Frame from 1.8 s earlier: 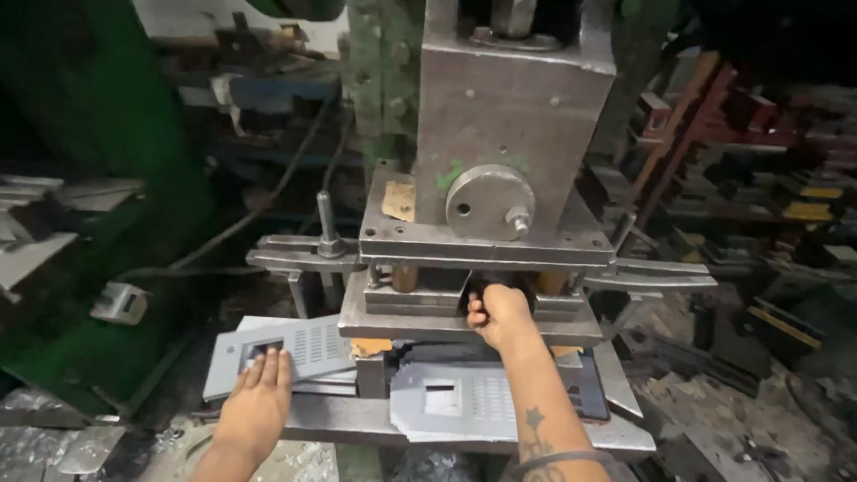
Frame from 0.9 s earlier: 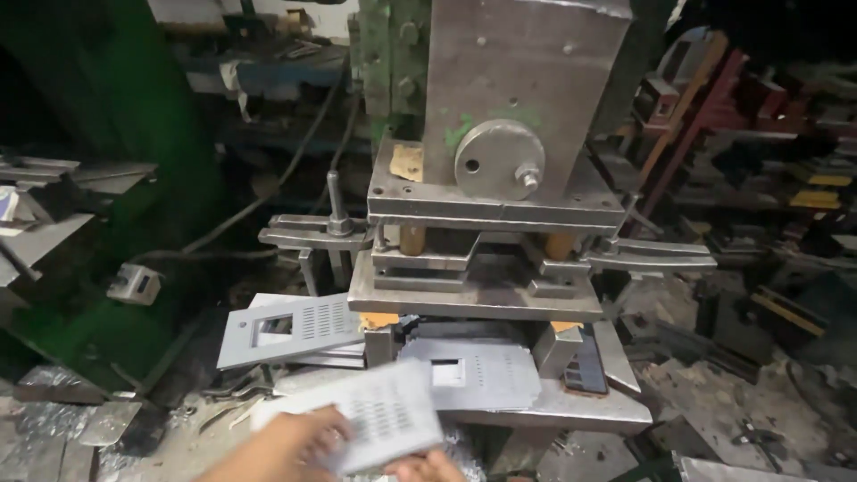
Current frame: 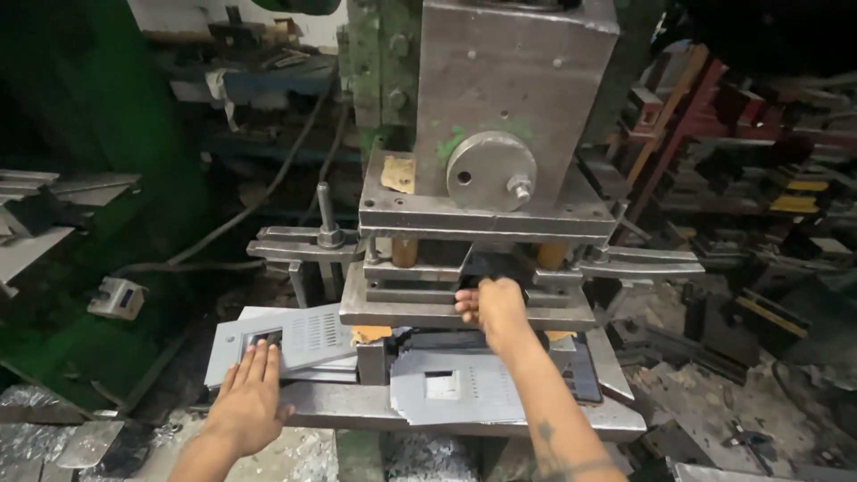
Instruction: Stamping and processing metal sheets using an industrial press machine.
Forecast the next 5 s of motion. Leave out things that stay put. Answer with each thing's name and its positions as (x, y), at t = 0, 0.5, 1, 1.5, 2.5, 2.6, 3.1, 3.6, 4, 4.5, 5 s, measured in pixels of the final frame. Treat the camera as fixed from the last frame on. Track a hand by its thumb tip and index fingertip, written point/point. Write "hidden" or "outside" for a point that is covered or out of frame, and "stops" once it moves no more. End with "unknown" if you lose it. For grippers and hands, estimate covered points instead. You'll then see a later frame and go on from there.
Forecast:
grey slotted metal sheet: (490, 269) (494, 265) (495, 264) (488, 269) (452, 382) stops
grey slotted metal sheet: (285, 341) (285, 341) (285, 341) (280, 340) (409, 421) (438, 398) (458, 285) (481, 287) (492, 266) stops
left hand: (288, 409)/(269, 347) (285, 407)/(267, 344) (278, 384)/(268, 349) (269, 369)/(265, 358) (366, 440)/(363, 415) (330, 380)/(319, 351) (276, 407)/(259, 350) stops
right hand: (483, 277)/(470, 286) (485, 286)/(474, 283) (483, 277)/(474, 281) (487, 285)/(476, 277) (432, 436)/(426, 424) (470, 418)/(465, 401) (478, 306)/(466, 315) (487, 303)/(482, 309) (488, 283)/(478, 280) (485, 280)/(473, 281) (472, 280)/(471, 283)

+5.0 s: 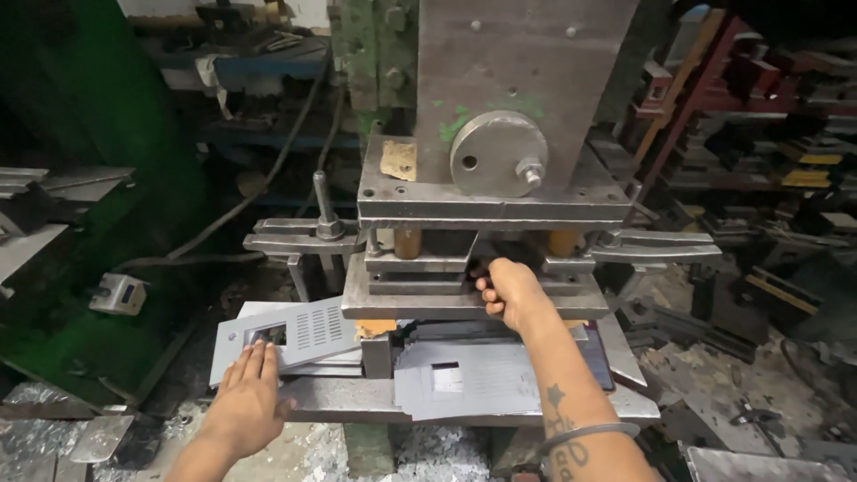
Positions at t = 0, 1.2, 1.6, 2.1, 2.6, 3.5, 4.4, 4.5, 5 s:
grey slotted metal sheet: (501, 254) (482, 269) (468, 379) stops
grey slotted metal sheet: (287, 335) (287, 335) (291, 336) (297, 416) (388, 343) (499, 254) stops
left hand: (288, 403)/(265, 345) (284, 402)/(264, 345) (264, 371)/(262, 364) (248, 478)/(248, 468) (315, 379)/(292, 336) (300, 397)/(277, 341) (291, 381)/(279, 341) (290, 378)/(278, 340) (274, 373)/(277, 340)
right hand: (481, 270)/(480, 273) (491, 275)/(487, 284) (503, 369)/(502, 386) (443, 454)/(435, 455) unknown

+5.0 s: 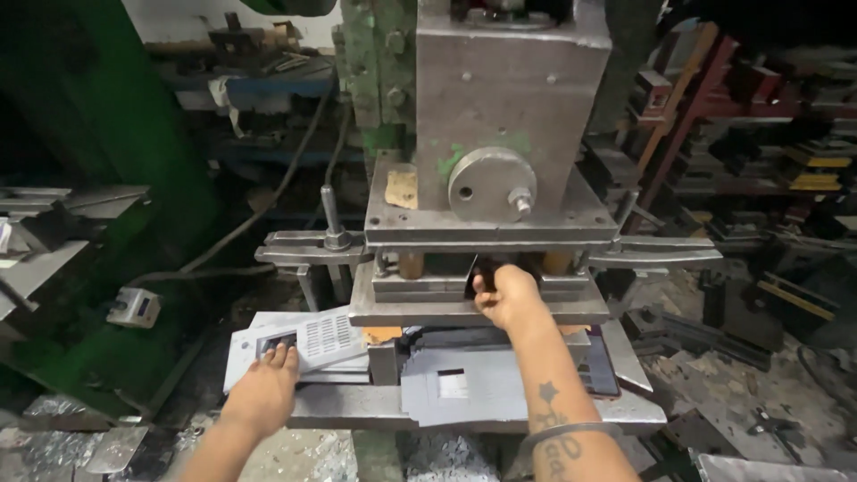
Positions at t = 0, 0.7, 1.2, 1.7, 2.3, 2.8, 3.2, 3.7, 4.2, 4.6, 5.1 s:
grey slotted metal sheet: (499, 265) (471, 379) (471, 379) (471, 379) (471, 379) (471, 379) (471, 379) (471, 379) hidden hidden hidden
light grey slotted metal sheet: (299, 343) (273, 365) (454, 371) (478, 277) (497, 257) (501, 257) (502, 259) (500, 263) (479, 361) (474, 368) (474, 368)
light grey slotted metal sheet: hidden (298, 338) (298, 338) (298, 338) (298, 338) (298, 338) (298, 338) (305, 338) (277, 360) (396, 383) (500, 265)
left hand: (283, 379)/(285, 347) (257, 426)/(253, 399) (357, 367)/(341, 325) (312, 391)/(300, 338) (309, 396)/(298, 339) (311, 394)/(299, 339) (287, 387)/(299, 340) (280, 378)/(297, 342) (234, 412)/(268, 362) (340, 439)/(389, 383) (319, 383)/(299, 332)
right hand: (496, 276)/(486, 269) (483, 418)/(474, 433) (480, 389)/(471, 388) (495, 288)/(484, 297) (488, 270)/(480, 270) (493, 275)/(486, 272) (493, 276)/(486, 272) (495, 271)/(486, 267) (510, 396)/(503, 399) (431, 420)/(423, 406) (504, 292)/(498, 293)

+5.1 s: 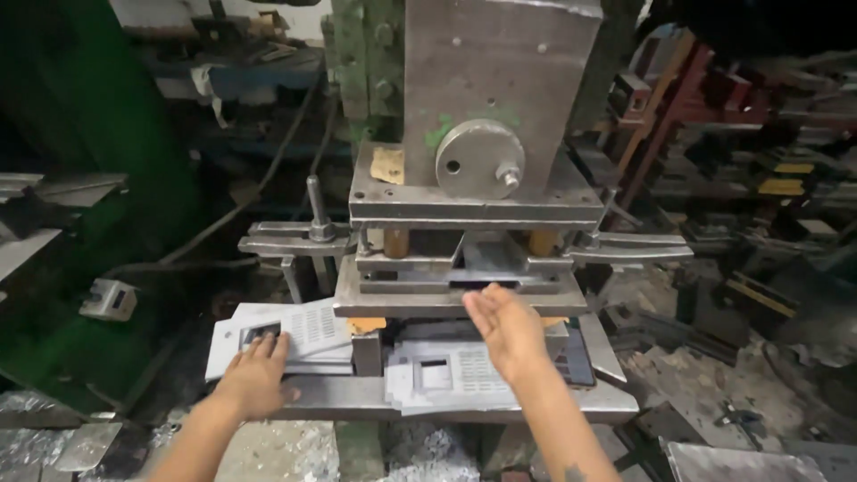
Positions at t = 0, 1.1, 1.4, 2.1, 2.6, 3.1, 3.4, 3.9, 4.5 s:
light grey slotted metal sheet: (487, 265) (484, 254) (487, 258) (476, 261) (452, 373) stops
light grey slotted metal sheet: (283, 333) (283, 333) (282, 331) (269, 344) (266, 402) (465, 320) (485, 263) (485, 255) (484, 254)
left hand: (302, 382)/(283, 330) (282, 385)/(279, 332) (255, 371)/(276, 344) (253, 379)/(255, 356) (249, 462)/(255, 423) (343, 346)/(329, 313) (310, 392)/(292, 333) (306, 398)/(294, 335) (297, 389)/(295, 337)
right hand: (490, 292)/(485, 294) (475, 275)/(466, 271) (475, 280)/(466, 276) (475, 284)/(470, 286) (451, 431)/(446, 440) (484, 330)/(477, 325) (481, 289)/(474, 293) (483, 270)/(475, 269) (475, 275)/(468, 271)

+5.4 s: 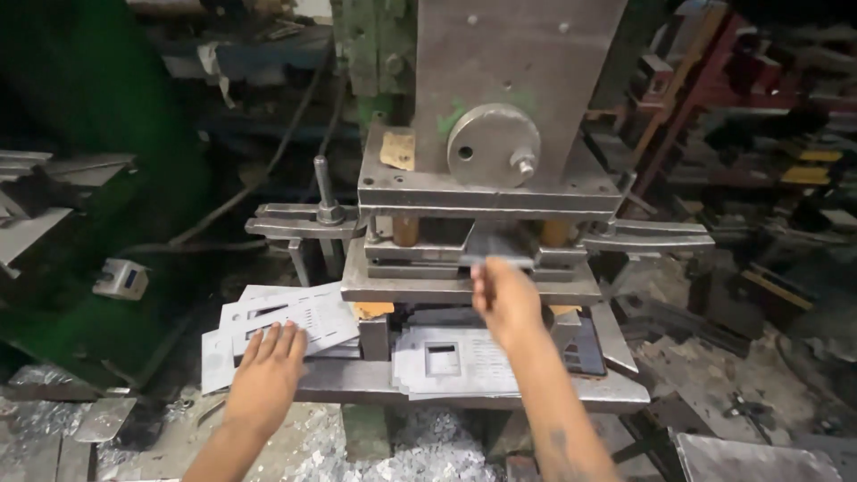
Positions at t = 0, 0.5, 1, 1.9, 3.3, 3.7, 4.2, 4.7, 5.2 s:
light grey slotted metal sheet: (493, 249) (462, 366) (462, 366) (462, 366) (462, 366) hidden hidden hidden hidden
light grey slotted metal sheet: (283, 333) (291, 345) (472, 340) (496, 246) (488, 246) (464, 359) (459, 360) (452, 360) (452, 360)
light grey slotted metal sheet: hidden (286, 320) (286, 320) (286, 320) (287, 317) (262, 371) (461, 363) (501, 249) (498, 241)
left hand: (287, 370)/(294, 331) (280, 386)/(302, 340) (317, 380)/(285, 314) (283, 381)/(276, 329) (271, 349)/(274, 332) (261, 419)/(257, 398) (352, 355)/(335, 319) (313, 381)/(294, 322) (313, 378)/(292, 320)
right hand: (491, 271)/(486, 273) (453, 419)/(443, 425) (508, 364)/(495, 356) (498, 262)/(487, 258) (486, 261)/(482, 262) (488, 398)/(479, 406) (477, 380)/(474, 369) (486, 278)/(473, 283) (494, 260)/(484, 250)

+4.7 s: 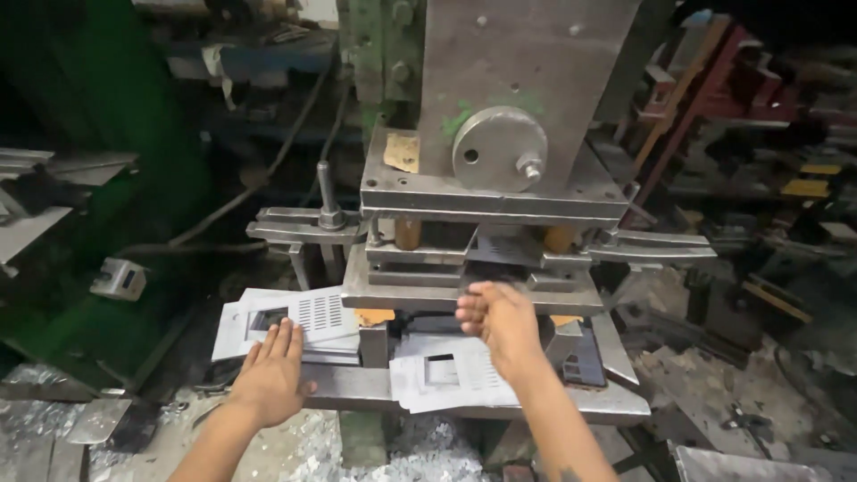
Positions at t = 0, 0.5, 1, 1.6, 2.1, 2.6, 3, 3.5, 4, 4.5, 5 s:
light grey slotted metal sheet: (503, 257) (500, 249) (496, 248) (496, 256) (471, 326) (464, 370) stops
light grey slotted metal sheet: (289, 319) (289, 319) (289, 319) (288, 318) (241, 379) (380, 391) (472, 309) (497, 257) (503, 250) (499, 249) (494, 256)
light grey slotted metal sheet: hidden hidden hidden hidden (288, 319) (288, 319) (288, 319) (288, 319) (288, 319) (290, 319) (274, 348)
left hand: (311, 387)/(292, 326) (310, 384)/(290, 325) (316, 386)/(291, 325) (267, 353)/(281, 335) (246, 432)/(253, 379) (373, 449)/(386, 397) (308, 387)/(282, 324) (306, 390)/(281, 327) (305, 391)/(281, 328) (259, 363)/(280, 334) (258, 395)/(263, 361)
right hand: (487, 285)/(474, 290) (495, 267)/(485, 257) (487, 270)/(476, 264) (487, 270)/(476, 265) (499, 364)/(490, 368) (412, 415)/(404, 404) (496, 326)/(487, 324) (477, 273)/(466, 279) (487, 270)/(479, 264) (486, 270)/(477, 267) (488, 253)/(478, 254)

